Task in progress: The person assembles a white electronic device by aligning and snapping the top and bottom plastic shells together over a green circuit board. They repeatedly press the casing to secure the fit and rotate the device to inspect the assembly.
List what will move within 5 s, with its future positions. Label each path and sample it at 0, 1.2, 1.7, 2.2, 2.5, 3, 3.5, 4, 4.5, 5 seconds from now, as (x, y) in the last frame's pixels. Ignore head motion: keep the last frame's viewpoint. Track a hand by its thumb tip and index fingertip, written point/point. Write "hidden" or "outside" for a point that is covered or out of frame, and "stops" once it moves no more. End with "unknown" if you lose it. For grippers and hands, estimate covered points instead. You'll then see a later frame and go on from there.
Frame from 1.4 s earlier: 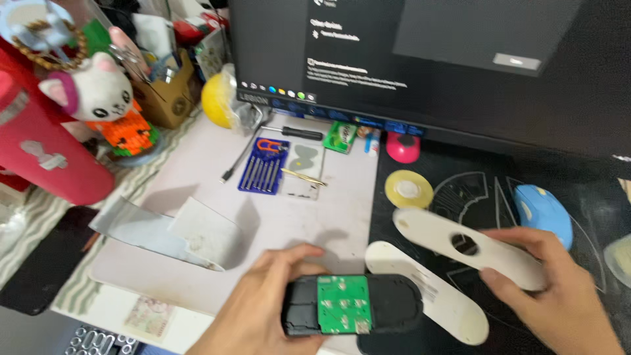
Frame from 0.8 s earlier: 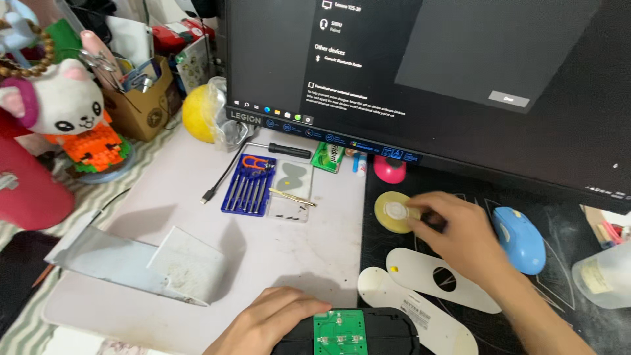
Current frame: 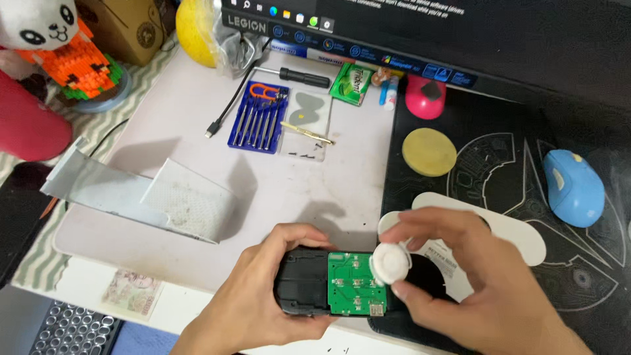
black device body with green circuit board: (357, 284) (358, 284) (359, 285) (357, 284) (356, 284) (356, 287) (351, 282) (356, 283) (352, 281) (345, 279)
white oval cover with round hole: (479, 228) (479, 228) (479, 228) (479, 228) (479, 228) (479, 228) (478, 225) (532, 203) (520, 227) (466, 205)
small round white button: (390, 263) (365, 285) (365, 285) (364, 284) (363, 285) (403, 277) hidden hidden hidden (582, 277)
left hand: (335, 316)/(322, 242) (325, 320)/(319, 244) (325, 321)/(318, 245) (322, 319)/(317, 245) (324, 323)/(319, 246) (332, 322)/(319, 247) (334, 321)/(322, 237) (331, 317)/(317, 244) (335, 314)/(318, 240) (306, 295)/(299, 245)
right hand: (401, 284)/(404, 222) (372, 311)/(365, 252) (375, 311)/(364, 258) (370, 308)/(361, 251) (371, 307)/(361, 255) (411, 297)/(408, 252) (511, 245)/(518, 201) (539, 256)/(526, 192) (513, 256)/(522, 193) (561, 273)/(551, 222)

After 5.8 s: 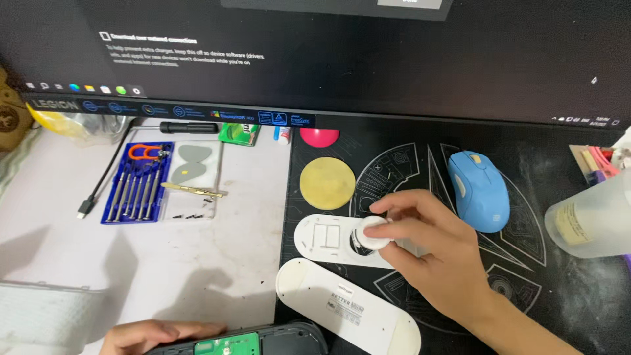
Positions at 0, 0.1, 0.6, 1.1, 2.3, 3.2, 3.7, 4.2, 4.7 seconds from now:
black device body with green circuit board: (229, 346) (229, 346) (232, 350) (230, 353) outside outside outside outside outside
white oval cover with round hole: (361, 242) (361, 242) (361, 242) (361, 242) (377, 221) (403, 270) (412, 249) (323, 306) (297, 301)
small round white button: (373, 233) (371, 233) (377, 221) (381, 261) (336, 239) (345, 245) stops
left hand: outside/(190, 343) (165, 343)/(181, 338) outside/(180, 342) outside/(174, 344) outside/(171, 341) outside/(174, 339) outside/(182, 332) outside/(176, 330) outside/(189, 321)
right hand: (384, 236)/(371, 237) (381, 235)/(366, 236) (374, 245)/(374, 203) (379, 265)/(380, 268) (356, 245)/(344, 248) (367, 266)/(324, 245) (408, 284)/(420, 210) (335, 349)/(352, 238) (330, 331)/(330, 263)

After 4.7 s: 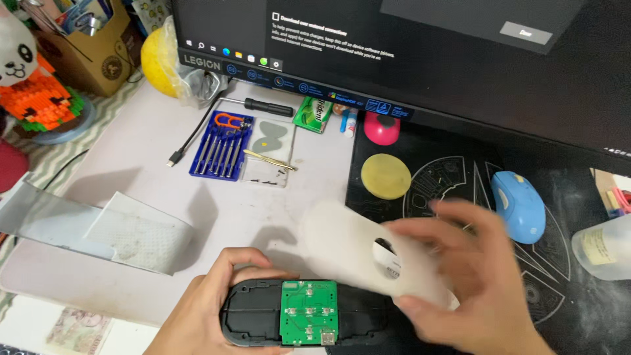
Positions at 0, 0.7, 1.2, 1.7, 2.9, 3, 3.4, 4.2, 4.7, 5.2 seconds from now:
white oval cover with round hole: (381, 258) (406, 233) (402, 230) (400, 231) (321, 314) stops
small round white button: (400, 232) (400, 232) (400, 232) (400, 233) (326, 315) (324, 317) (376, 274) (322, 311) stops
left hand: (289, 350)/(270, 266) (265, 337)/(258, 270) (268, 323)/(256, 273) (273, 335)/(257, 269) (282, 352)/(281, 289) stops
right hand: (417, 281)/(419, 229) (418, 262)/(424, 215) (399, 247)/(404, 204) (395, 249)/(405, 232) (327, 329)/(327, 283) (319, 334)/(325, 297) (384, 274)/(382, 254) (322, 326)/(327, 309) (315, 334)/(323, 318) (316, 330)/(321, 307)

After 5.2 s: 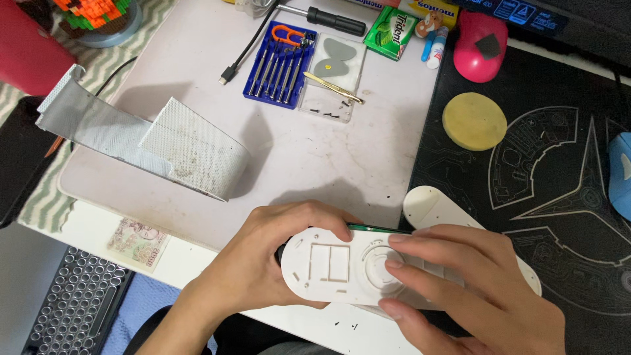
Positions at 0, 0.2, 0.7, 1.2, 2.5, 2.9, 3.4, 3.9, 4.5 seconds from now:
right hand: (381, 288)/(391, 265) (374, 289)/(385, 282) (380, 282)/(383, 284) (379, 291)/(377, 277) (376, 286)/(379, 278) (377, 290)/(369, 269) stops

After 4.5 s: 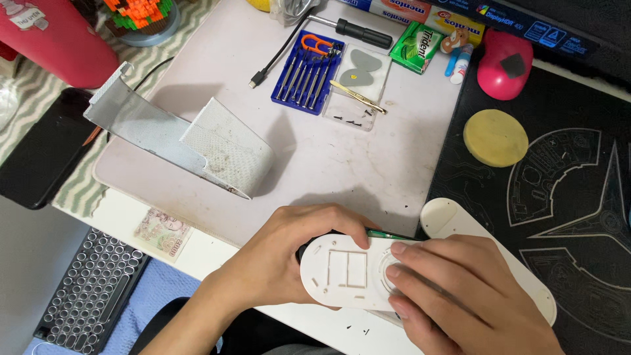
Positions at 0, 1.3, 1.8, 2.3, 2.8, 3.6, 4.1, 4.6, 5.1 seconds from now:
small round white button: (396, 273) (392, 271) (390, 272) (398, 272) (434, 285) (423, 280) (403, 281) (403, 276) (399, 275)
right hand: (393, 289)/(392, 273) (397, 291)/(392, 269) (394, 295)/(385, 273) (399, 278)/(392, 280) (427, 290)/(442, 288) (433, 283)/(417, 276) (433, 320)/(411, 275) (393, 304)/(398, 285) (392, 292)/(402, 284)

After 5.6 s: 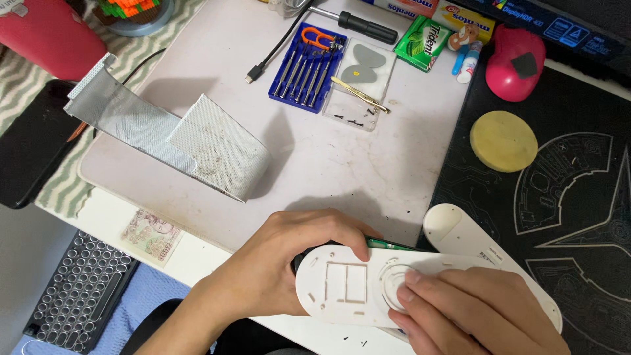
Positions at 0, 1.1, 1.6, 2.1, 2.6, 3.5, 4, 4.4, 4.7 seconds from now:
right hand: (396, 295)/(404, 290) (399, 313)/(400, 291) (409, 324)/(403, 296) (410, 328)/(404, 298) (406, 317)/(405, 291) (398, 306)/(406, 297) (414, 306)/(413, 293) (447, 284)/(433, 283) (409, 296)/(390, 270)

